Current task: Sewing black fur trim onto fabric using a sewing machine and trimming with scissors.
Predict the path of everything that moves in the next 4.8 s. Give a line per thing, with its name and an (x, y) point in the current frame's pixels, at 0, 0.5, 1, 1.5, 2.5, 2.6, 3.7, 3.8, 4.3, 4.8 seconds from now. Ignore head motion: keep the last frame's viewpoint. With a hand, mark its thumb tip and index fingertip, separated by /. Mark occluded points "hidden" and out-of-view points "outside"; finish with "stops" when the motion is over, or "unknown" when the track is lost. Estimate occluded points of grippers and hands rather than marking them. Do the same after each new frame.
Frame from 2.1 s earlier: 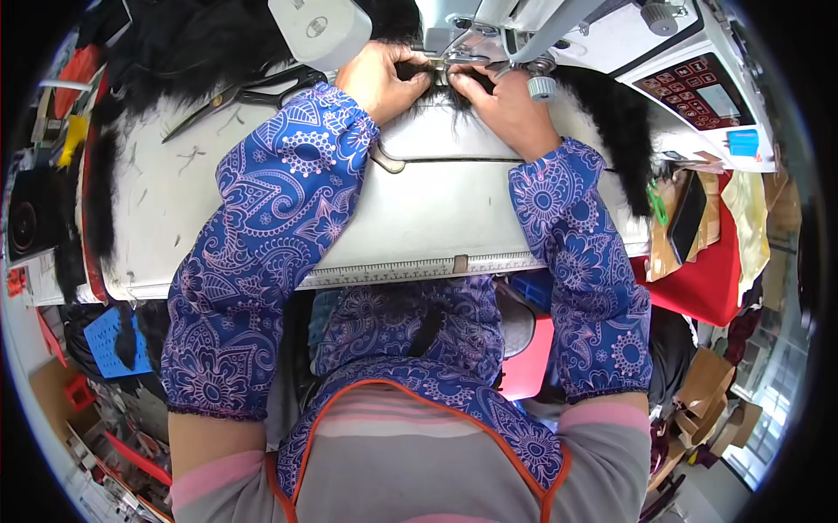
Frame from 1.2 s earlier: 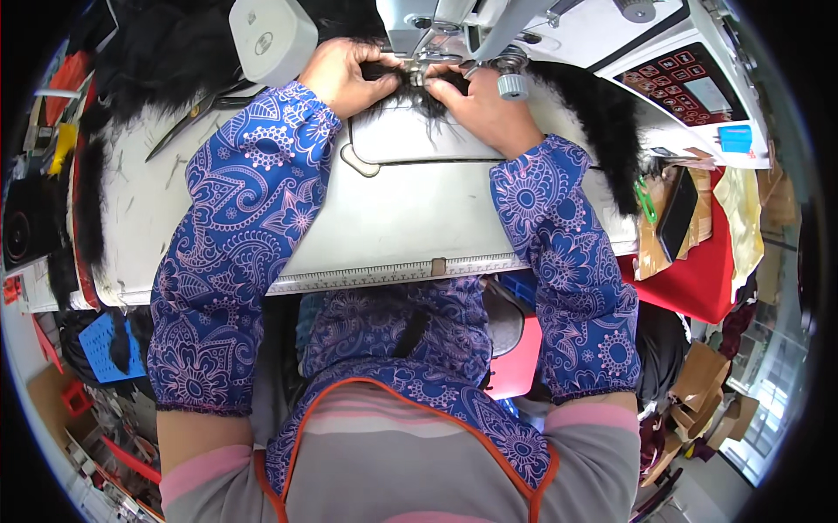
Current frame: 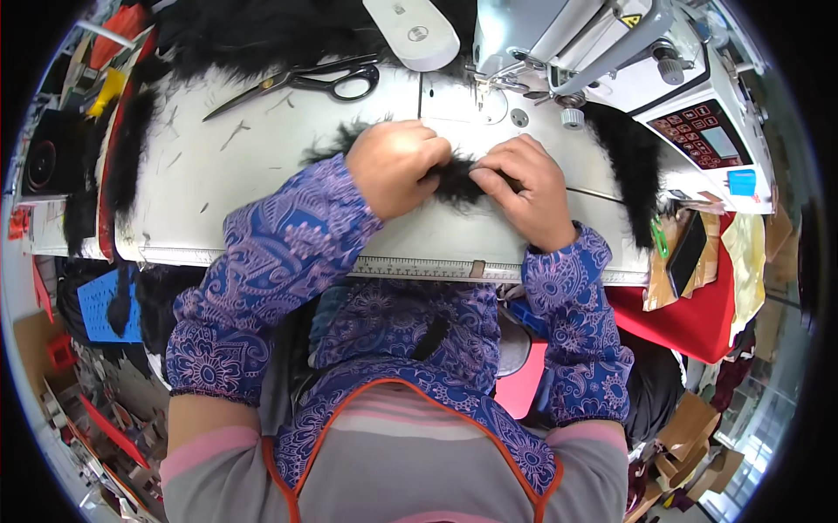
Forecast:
black fur strip: (452, 179) (268, 225) (294, 307) (334, 270) (406, 281) (406, 280) (443, 290) (450, 306) (446, 281) (410, 265)
large black tailor's scissors: (299, 81) (299, 81) (309, 95) (491, 301) (474, 316) (476, 316) (611, 169) stops
small black fur offcut: hidden (323, 151) (328, 240) (368, 192) (456, 230) (453, 230) (420, 151) stops
left hand: (426, 176)/(434, 162) (277, 200)/(280, 189) (292, 278)/(297, 277) (336, 239)/(343, 235) (417, 264)/(424, 259) (418, 264)/(425, 259) (447, 300)/(461, 259) (432, 319)/(442, 296) (373, 292)/(384, 283) (290, 277)/(293, 265)
right hand: (479, 180)/(481, 169) (360, 79)/(346, 63) (350, 134)/(356, 112) (490, 379)/(512, 337) (461, 380)/(493, 350) (462, 381)/(493, 351) (469, 299)/(463, 282) (480, 311)/(476, 292) (523, 278)/(529, 267) (540, 276)/(541, 266)

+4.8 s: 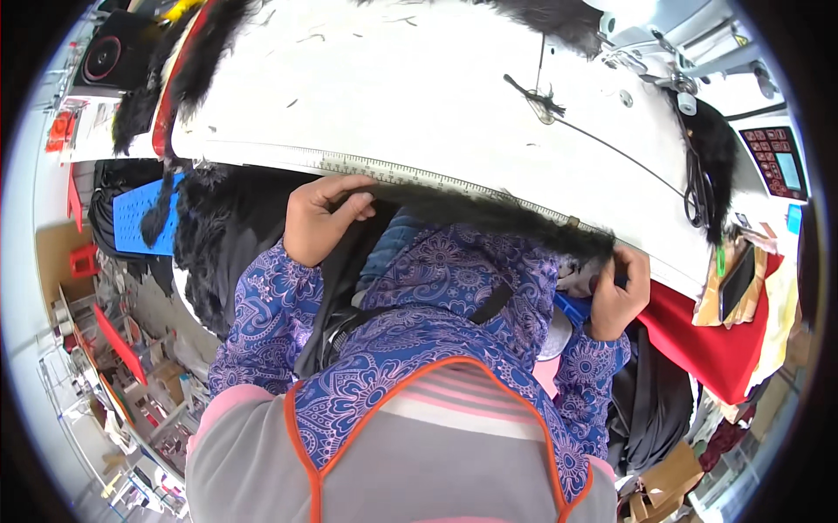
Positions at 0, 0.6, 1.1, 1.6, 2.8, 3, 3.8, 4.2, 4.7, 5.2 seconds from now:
black fur strip: (491, 216) (587, 108) (594, 110) (602, 116) (595, 109) stops
large black tailor's scissors: (693, 177) (690, 171) (700, 191) (567, 261) (736, 357) (734, 363) (551, 238) (547, 210) (552, 199) (551, 195)
black fur strip: (716, 170) (716, 170) (719, 183) (661, 274) (671, 260) (719, 178) (708, 165) stops
left hand: (366, 197)/(372, 185) (442, 89)/(441, 83) (468, 98)/(466, 91) (469, 105)/(467, 95) (680, 264)/(666, 261) (710, 151)/(690, 149) (462, 97)/(460, 92) stops
right hand: (612, 259)/(617, 249) (700, 205)/(715, 194) (697, 247)/(706, 234) (558, 337)/(579, 306) (688, 411)/(692, 382) (686, 406)/(689, 382) (544, 306)/(565, 301) (542, 271)/(560, 270) (549, 264)/(564, 262) (550, 252)/(578, 254)

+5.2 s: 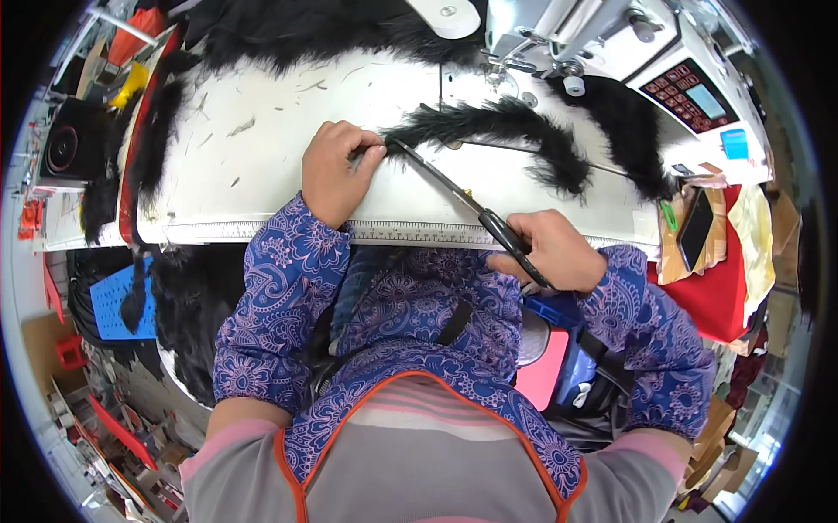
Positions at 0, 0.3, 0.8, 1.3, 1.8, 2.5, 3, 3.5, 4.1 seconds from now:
black fur strip: (501, 119) (495, 116) (488, 106) (462, 116) (545, 130) (545, 130) (545, 130) (545, 130) (563, 144)
large black tailor's scissors: (477, 212) (472, 203) (479, 202) (512, 228) (536, 216) (597, 204) (700, 273) (726, 225) (726, 223)
small black fur offcut: hidden hidden (411, 96) (411, 96) (405, 97) (383, 79) (226, 96) stops
left hand: (380, 150)/(377, 146) (384, 153)/(381, 149) (369, 146)/(367, 143) (331, 140)/(336, 134) (378, 96)/(383, 87) (419, 133)/(434, 122) (347, 95)/(351, 70) (423, 264)/(430, 253) (476, 169)/(475, 159)
right hand: (488, 263)/(518, 257) (478, 258)/(516, 248) (493, 256)/(525, 242) (524, 299)/(541, 280) (536, 277)/(557, 272) (592, 260)/(619, 251) (672, 304)/(682, 311) (717, 226)/(726, 225) (521, 177)/(520, 172)

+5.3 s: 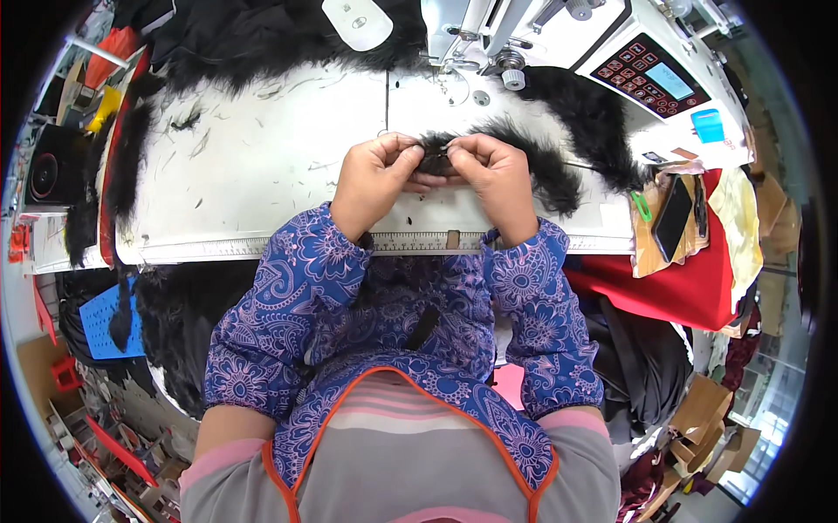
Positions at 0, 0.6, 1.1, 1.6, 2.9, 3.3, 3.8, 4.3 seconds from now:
black fur strip: (513, 141) (516, 149) (595, 99) (592, 119) stops
green thread snips: (640, 205) (640, 205) (640, 205) (640, 205) hidden (495, 159) (517, 128) (517, 128)
left hand: (420, 150)/(426, 152) (433, 158)/(437, 141) (419, 93)/(413, 84) (409, 153)/(421, 142) (433, 145)/(437, 140) (431, 143)/(440, 139) (420, 116)/(423, 110) (422, 89)/(423, 82)
right hand: (452, 149)/(446, 154) (607, 261)/(602, 264) (560, 122)/(556, 102) (437, 116)/(429, 120) (673, 211)/(680, 203) (485, 171)/(509, 171) (540, 152)/(563, 125) (739, 176)/(745, 189)

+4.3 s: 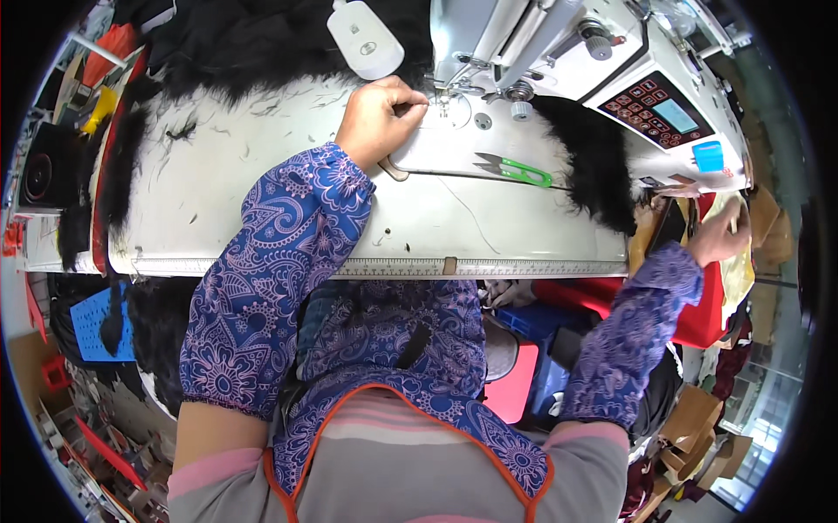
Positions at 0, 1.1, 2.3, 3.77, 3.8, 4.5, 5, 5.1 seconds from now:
left hand: (424, 110)/(425, 103) (417, 109)/(417, 103) (438, 111)/(437, 105) stops
right hand: (734, 202)/(739, 214) (736, 202)/(731, 203) (479, 116)/(491, 111) (456, 118)/(460, 116) (455, 116)/(460, 118) (456, 120)/(457, 115) stops

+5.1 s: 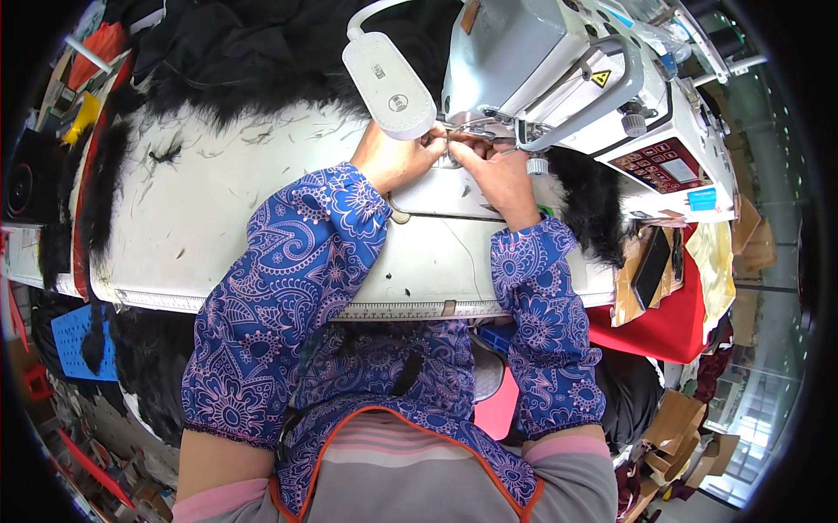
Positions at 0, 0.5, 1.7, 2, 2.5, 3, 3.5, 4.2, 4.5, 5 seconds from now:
black fur strip: (589, 194) (589, 194) (589, 194) (583, 185) (595, 188) (543, 200) (527, 215) (522, 280) (394, 249) (367, 216)
black fur strip: (602, 217) (602, 217) (602, 217) (587, 209) (600, 222) (553, 251) (584, 229) (575, 157) (602, 177) (602, 177)
green thread snips: (546, 212) (546, 212) (546, 212) (546, 212) (546, 212) (546, 212) (546, 212) (546, 212) (565, 190) (600, 214)
left hand: (442, 145)/(436, 134) (444, 146)/(438, 135) (414, 154)/(412, 150) (457, 230)/(479, 211) (546, 229)/(574, 205) (508, 225)/(542, 212) (487, 224)/(525, 198) (482, 323)/(509, 310) (341, 209)/(362, 200) (302, 160)/(326, 141)
right hand: (452, 151)/(453, 140) (456, 142)/(457, 145) (555, 132)/(564, 120) (589, 218)/(594, 206) (596, 228)/(600, 217) (553, 242)/(563, 212) (590, 243)/(588, 242) (583, 109)/(598, 96) (554, 189)/(558, 171) (465, 263)/(457, 229)

